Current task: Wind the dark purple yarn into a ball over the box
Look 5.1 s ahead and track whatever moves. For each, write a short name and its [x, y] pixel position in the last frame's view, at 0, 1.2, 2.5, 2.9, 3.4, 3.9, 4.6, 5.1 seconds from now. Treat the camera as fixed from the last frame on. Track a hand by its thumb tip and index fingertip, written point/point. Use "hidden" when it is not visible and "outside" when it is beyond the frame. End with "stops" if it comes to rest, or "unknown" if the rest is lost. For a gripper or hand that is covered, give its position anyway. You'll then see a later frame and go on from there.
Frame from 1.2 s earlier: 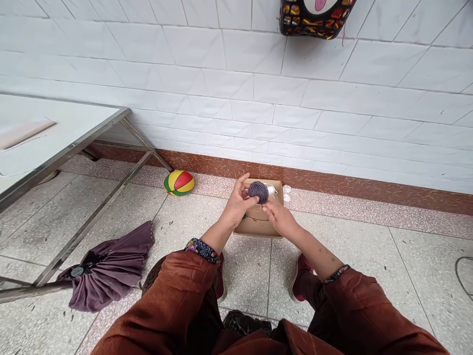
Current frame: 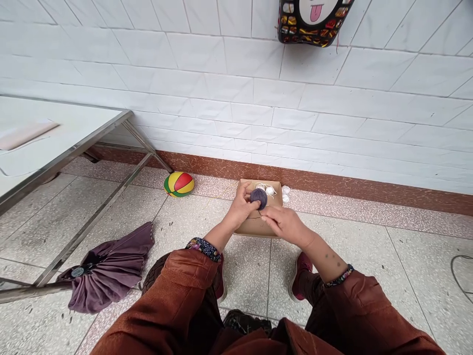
large dark purple yarn ball: [258, 198] [273, 215] [260, 196] [255, 196] [271, 207] [267, 205] [262, 195] [280, 212]
left hand: [261, 203]/[253, 182] [270, 221]/[274, 192] [260, 201]/[257, 182] [258, 201]/[252, 182] [268, 210]/[269, 187] [268, 211]/[264, 187] [264, 198]/[255, 181] [279, 217]/[278, 190]
right hand: [263, 218]/[262, 221] [278, 196]/[278, 201] [268, 206]/[267, 210] [264, 218]/[262, 223] [276, 202]/[275, 207] [277, 208]/[275, 213] [267, 218]/[266, 224] [284, 199]/[284, 206]

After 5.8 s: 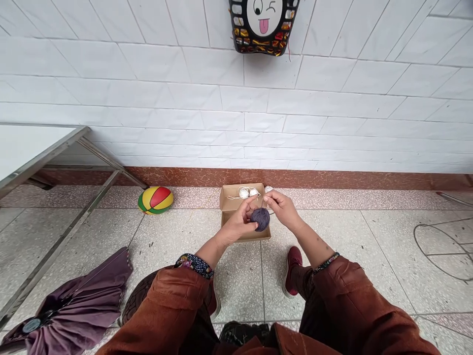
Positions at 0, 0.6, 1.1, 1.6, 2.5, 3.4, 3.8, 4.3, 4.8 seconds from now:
large dark purple yarn ball: [259, 219] [250, 206] [251, 206] [256, 217] [249, 212] [251, 211] [250, 212] [258, 218] [261, 218]
left hand: [259, 224]/[257, 196] [254, 212]/[245, 191] [252, 210]/[245, 190] [258, 221]/[252, 196] [255, 214]/[252, 203] [248, 209]/[248, 203] [253, 215]/[245, 202] [259, 220]/[253, 203] [260, 225]/[256, 195]
right hand: [264, 198]/[264, 204] [254, 217]/[253, 222] [257, 213]/[258, 218] [257, 207]/[255, 211] [249, 221]/[250, 225] [264, 210]/[268, 214] [252, 226]/[252, 229] [268, 207]/[267, 213] [265, 203]/[266, 210]

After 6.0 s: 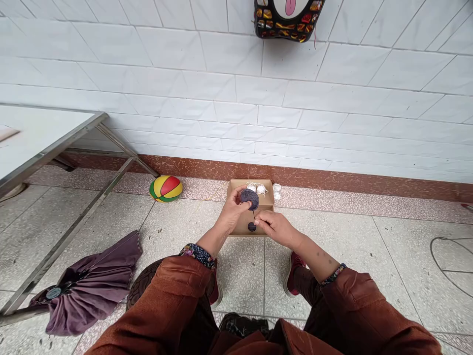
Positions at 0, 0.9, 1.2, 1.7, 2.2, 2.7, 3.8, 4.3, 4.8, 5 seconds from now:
large dark purple yarn ball: [249, 199] [250, 201] [262, 215] [253, 203] [265, 218] [249, 200] [244, 196] [261, 215] [257, 211] [250, 204]
small dark purple yarn ball: [252, 226] hidden hidden [263, 229] hidden hidden hidden hidden hidden hidden
left hand: [251, 204]/[248, 187] [253, 207]/[249, 188] [264, 224]/[263, 197] [255, 208]/[250, 187] [266, 225]/[265, 197] [252, 203]/[246, 186] [245, 198]/[245, 189] [263, 215]/[266, 201] [253, 214]/[261, 194] [250, 209]/[252, 191]
right hand: [255, 221]/[257, 227] [256, 224]/[257, 230] [273, 201]/[268, 204] [260, 215]/[260, 220] [270, 198]/[270, 204] [255, 221]/[256, 227] [256, 213]/[258, 218] [265, 203]/[266, 207] [263, 205]/[263, 210] [257, 215]/[256, 218]

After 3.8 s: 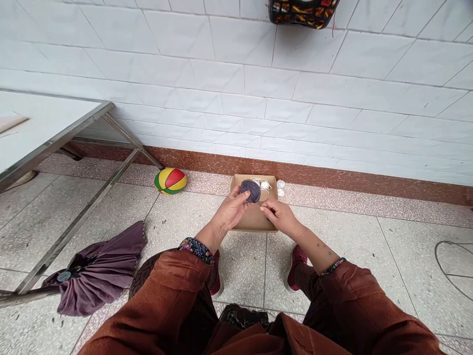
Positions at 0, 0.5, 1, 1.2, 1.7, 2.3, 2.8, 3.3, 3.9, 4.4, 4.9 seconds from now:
large dark purple yarn ball: [250, 191] [266, 211] [262, 207] [256, 199] [265, 212] [255, 199] [268, 213] [252, 197] [263, 203] [261, 207] [256, 197]
left hand: [251, 193]/[250, 184] [269, 211]/[272, 197] [258, 210]/[267, 190] [256, 204]/[257, 186] [264, 221]/[266, 192] [259, 204]/[253, 186] [267, 223]/[270, 192] [257, 204]/[250, 184] [263, 212]/[258, 183] [265, 217]/[259, 190] [258, 204]/[252, 181]
right hand: [261, 209]/[263, 213] [271, 199]/[272, 203] [268, 201]/[268, 206] [261, 211]/[260, 213] [275, 198]/[274, 204] [258, 219]/[259, 224] [273, 196]/[272, 202] [258, 221]/[259, 226] [269, 203]/[269, 208] [265, 212]/[264, 217] [265, 212]/[263, 214]

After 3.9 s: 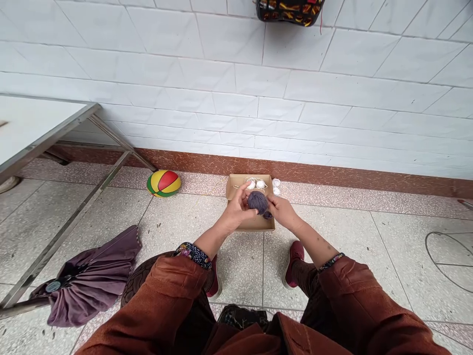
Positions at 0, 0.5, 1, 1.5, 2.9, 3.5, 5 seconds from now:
large dark purple yarn ball: [257, 202] [256, 207] [250, 197] [262, 212] [254, 199] [255, 206] [245, 196]
left hand: [258, 211]/[252, 183] [260, 216]/[254, 190] [253, 204]/[246, 181] [262, 222]/[261, 191] [253, 206]/[252, 185] [258, 217]/[258, 195] [246, 203]/[247, 187]
right hand: [264, 202]/[264, 207] [259, 212]/[258, 217] [260, 212]/[258, 213] [266, 199]/[265, 204] [261, 206]/[258, 207] [262, 204]/[260, 209] [255, 209]/[254, 210]

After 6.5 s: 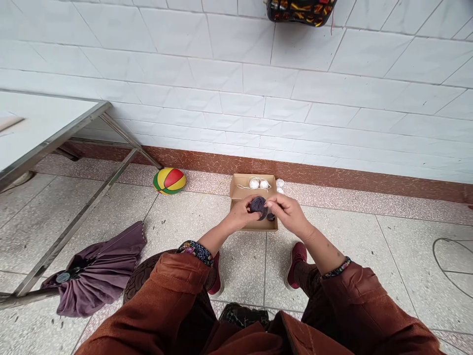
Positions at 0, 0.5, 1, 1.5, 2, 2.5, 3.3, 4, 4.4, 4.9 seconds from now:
large dark purple yarn ball: [259, 208] [252, 196] [259, 208] [251, 199] [257, 206] [261, 212] [245, 195] [262, 207] [248, 196] [265, 213]
left hand: [263, 215]/[263, 198] [253, 203]/[254, 187] [262, 215]/[264, 194] [253, 205]/[256, 188] [261, 213]/[263, 195] [257, 213]/[267, 193] [249, 196]/[244, 190] [260, 213]/[262, 193] [253, 201]/[249, 190] [267, 219]/[268, 203]
right hand: [267, 203]/[266, 209] [260, 208]/[259, 210] [266, 202]/[265, 208] [261, 205]/[261, 209] [259, 210]/[261, 215] [266, 196]/[267, 201] [254, 219]/[252, 221] [266, 198]/[264, 202] [255, 218]/[254, 222] [268, 197]/[268, 201]

